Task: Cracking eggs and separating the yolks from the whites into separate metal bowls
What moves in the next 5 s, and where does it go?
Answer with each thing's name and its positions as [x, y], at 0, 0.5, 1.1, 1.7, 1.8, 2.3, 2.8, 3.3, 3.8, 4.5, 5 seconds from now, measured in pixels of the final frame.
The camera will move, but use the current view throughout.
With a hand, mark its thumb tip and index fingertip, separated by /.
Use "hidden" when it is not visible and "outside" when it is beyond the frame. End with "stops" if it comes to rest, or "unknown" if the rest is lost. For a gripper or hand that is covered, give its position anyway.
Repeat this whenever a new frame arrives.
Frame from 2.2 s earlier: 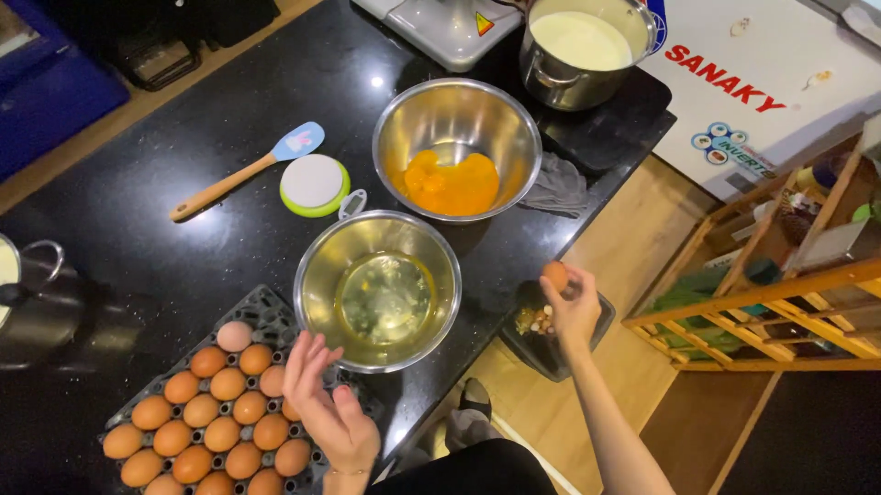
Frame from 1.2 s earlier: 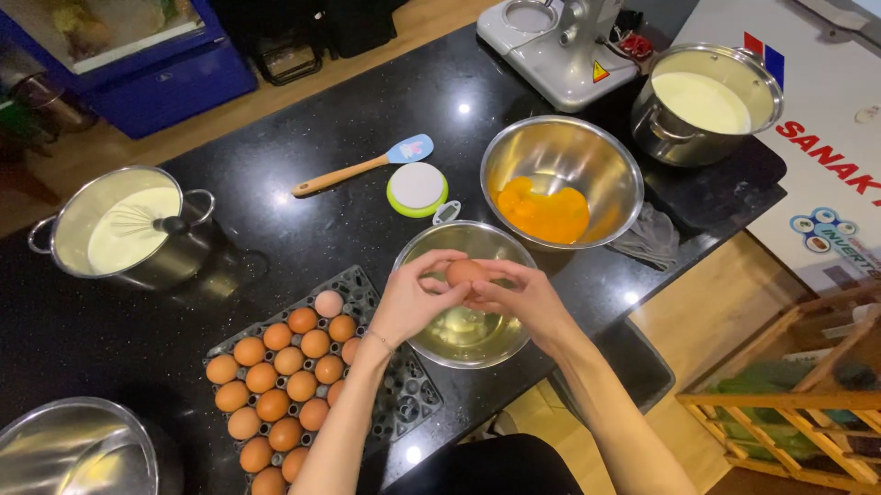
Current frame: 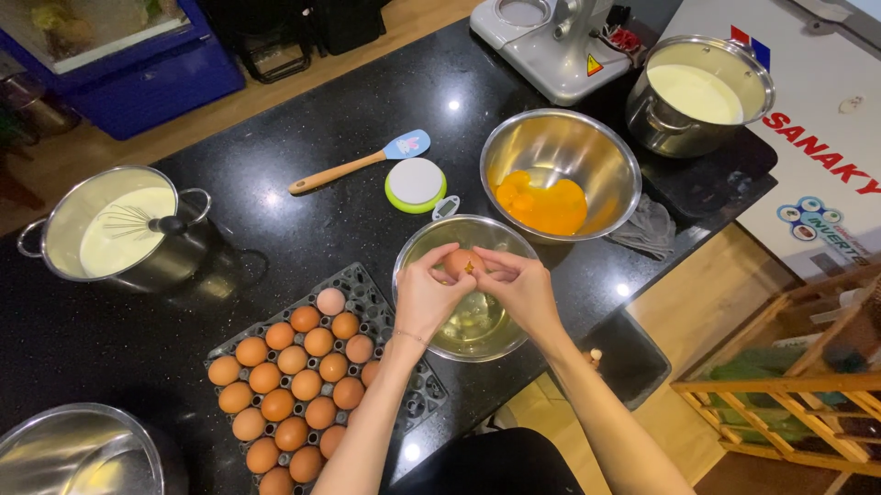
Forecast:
brown egg: [463, 264] [460, 262] [447, 247] [455, 246] [456, 244] [434, 247] [459, 248] [462, 253] [441, 252] [458, 249] [442, 258]
left hand: [469, 280]/[461, 251] [458, 277]/[449, 246] [435, 255]/[434, 238] [461, 261]/[434, 228] [459, 259]/[432, 227] [447, 266]/[418, 229] [468, 273]/[438, 233] [475, 277]/[442, 237] [456, 274]/[429, 234] [473, 268]/[449, 226] [459, 277]/[427, 242]
right hand: [470, 277]/[474, 250] [473, 276]/[475, 250] [483, 263]/[494, 233] [469, 267]/[483, 239] [471, 263]/[487, 236] [481, 260]/[496, 232] [489, 258]/[503, 227] [503, 256]/[495, 231] [489, 269]/[492, 242] [474, 268]/[485, 239] [476, 259]/[490, 232]

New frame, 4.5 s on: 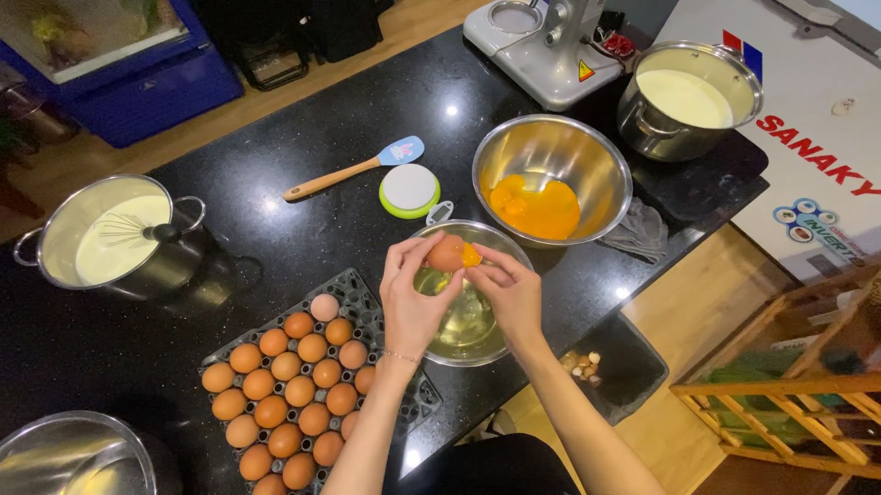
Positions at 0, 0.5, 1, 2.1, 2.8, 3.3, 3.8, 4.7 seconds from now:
brown egg: [450, 253] [435, 262] [426, 277] hidden [569, 158] [673, 326] hidden hidden
brown egg: [366, 380] [366, 380] [366, 380] [366, 380] [366, 380] [366, 377] [366, 374] [614, 316]
left hand: [464, 271]/[441, 230] [451, 281]/[420, 247] [435, 300]/[420, 262] [532, 179]/[533, 178] [585, 183]/[556, 156] [414, 260]/[401, 246] [165, 417]/[152, 404] [383, 244]/[385, 227]
right hand: [466, 272]/[478, 243] [469, 263]/[482, 236] [489, 254]/[501, 226] [573, 209]/[567, 198] [575, 166]/[580, 150] [682, 332]/[714, 327] [383, 392]/[361, 377] [612, 313]/[626, 310]

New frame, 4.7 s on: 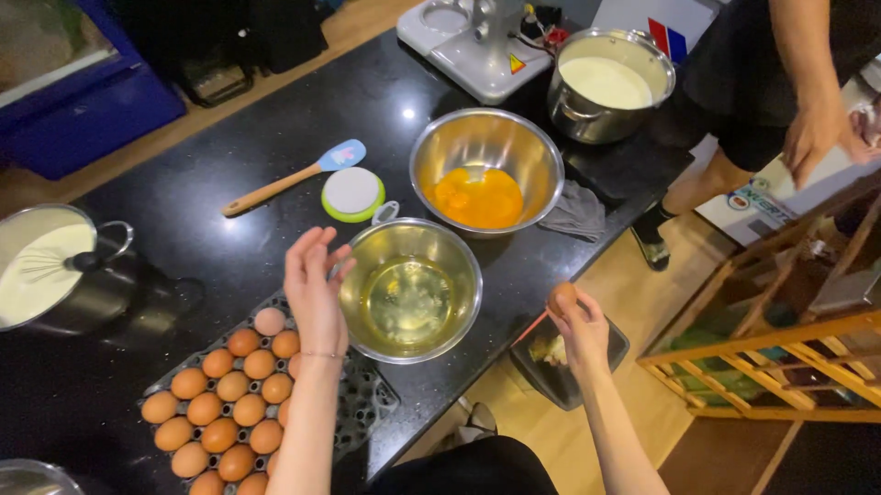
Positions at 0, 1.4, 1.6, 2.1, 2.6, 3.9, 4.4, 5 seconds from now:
brown egg: [562, 297] [381, 261] [376, 256] [378, 259] [380, 255] [374, 243] [363, 251] [387, 248]
left hand: [316, 249]/[317, 232] [391, 277]/[383, 245] [387, 271]/[377, 241] [395, 269]/[376, 245] [376, 260]/[362, 236] [386, 255]/[354, 227] [365, 273]/[349, 234] [403, 269]/[368, 243]
right hand: [558, 294]/[573, 290] [388, 273]/[390, 244] [383, 272]/[381, 241] [392, 273]/[387, 243] [403, 265]/[395, 231] [399, 267]/[410, 233] [406, 261]/[417, 225] [414, 256]/[423, 218]

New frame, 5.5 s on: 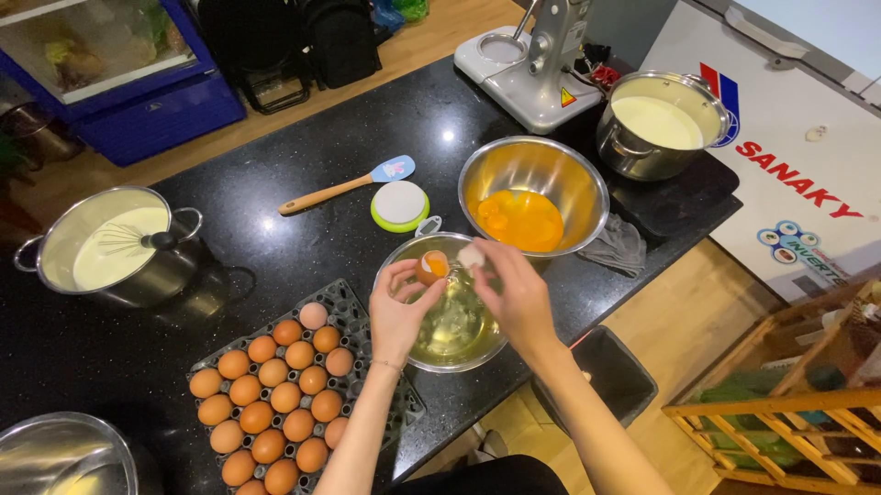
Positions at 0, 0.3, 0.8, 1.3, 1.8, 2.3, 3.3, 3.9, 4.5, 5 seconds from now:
brown egg: [434, 265] [413, 270] [425, 260] [411, 253] [422, 273] [485, 204] [536, 188] [700, 284] hidden hidden
pinkish-brown egg: [339, 362] [339, 362] [339, 362] [339, 362] [339, 362] [339, 362] [339, 362] [336, 360] [333, 359] [479, 305]
left hand: [444, 285]/[411, 260] [432, 291]/[400, 260] [437, 278]/[413, 246] [424, 270]/[393, 243] [434, 293]/[410, 264] [495, 224]/[468, 201] [546, 204]/[520, 188] [410, 262]/[381, 235] [343, 371]/[324, 347] [478, 335]/[443, 303]
right hand: [476, 271]/[471, 247] [477, 299]/[473, 285] [444, 281]/[451, 250] [449, 276]/[459, 244] [458, 266]/[469, 231] [505, 210]/[517, 182] [538, 198]/[548, 167] [682, 283]/[709, 274] [504, 298]/[506, 278] [482, 309]/[492, 283]

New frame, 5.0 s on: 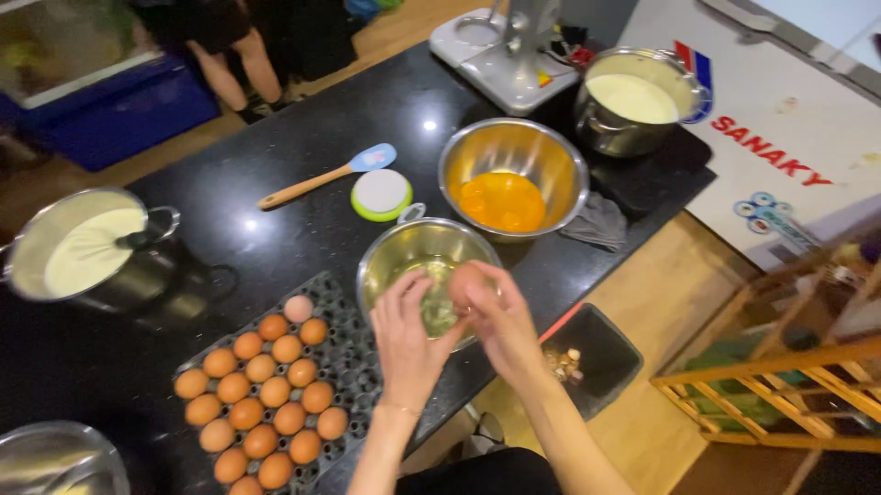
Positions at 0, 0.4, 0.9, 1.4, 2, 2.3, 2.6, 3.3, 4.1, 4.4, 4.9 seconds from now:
pinkish-brown egg: [467, 285] [590, 305] [486, 266] [417, 272] [419, 269] [415, 258] [407, 251] [387, 251] [401, 246] [391, 247] [412, 239]
left hand: [467, 313]/[430, 283] [402, 295]/[385, 276] [475, 274]/[469, 239] [422, 281]/[415, 259] [427, 281]/[413, 258] [412, 270]/[401, 244] [406, 260]/[390, 233] [391, 271]/[382, 234] [418, 262]/[388, 230] [405, 263]/[379, 230] [423, 255]/[402, 217]
right hand: [469, 288]/[478, 262] [572, 311]/[594, 300] [505, 256]/[492, 245] [420, 280]/[425, 256] [422, 278]/[424, 254] [427, 267]/[428, 240] [425, 271]/[433, 236] [434, 262]/[450, 229] [453, 260]/[444, 243] [451, 263]/[445, 245] [426, 255]/[437, 224]

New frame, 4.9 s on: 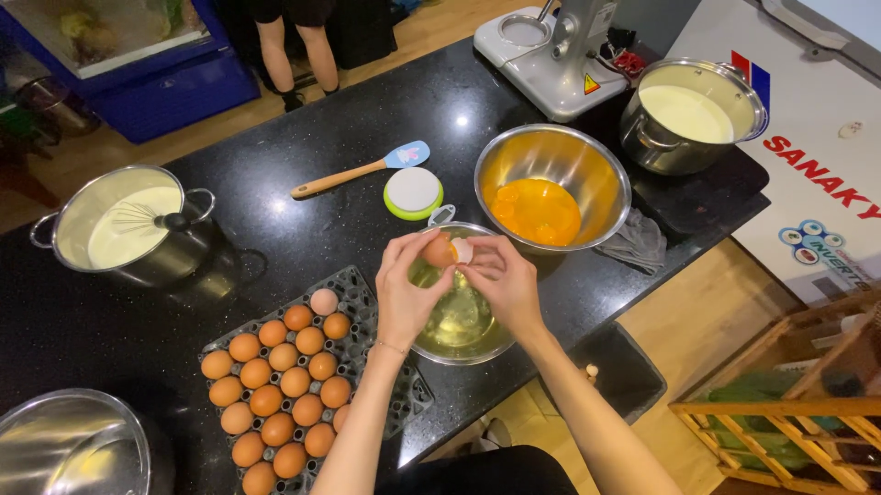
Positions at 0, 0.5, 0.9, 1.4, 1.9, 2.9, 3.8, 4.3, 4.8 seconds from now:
pinkish-brown egg: [445, 250] [422, 284] [452, 283] [462, 301] [457, 310] [614, 280] hidden hidden hidden
brown egg: [336, 326] [336, 326] [336, 326] [336, 326] [336, 326] [330, 327] [501, 299] [621, 327] [575, 290]
left hand: [455, 270]/[438, 229] [425, 304]/[420, 269] [458, 307]/[460, 274] [480, 314]/[468, 292] [468, 328]/[458, 306] [353, 320]/[329, 306] [515, 320]/[485, 298] [424, 281]/[406, 261] [489, 284]/[494, 263]
right hand: [458, 268]/[472, 237] [473, 264]/[486, 234] [476, 272]/[484, 237] [485, 268]/[490, 230] [556, 226]/[557, 208] [626, 293]/[625, 277] [509, 312]/[503, 290] [611, 329]/[633, 320] [587, 293]/[582, 280]

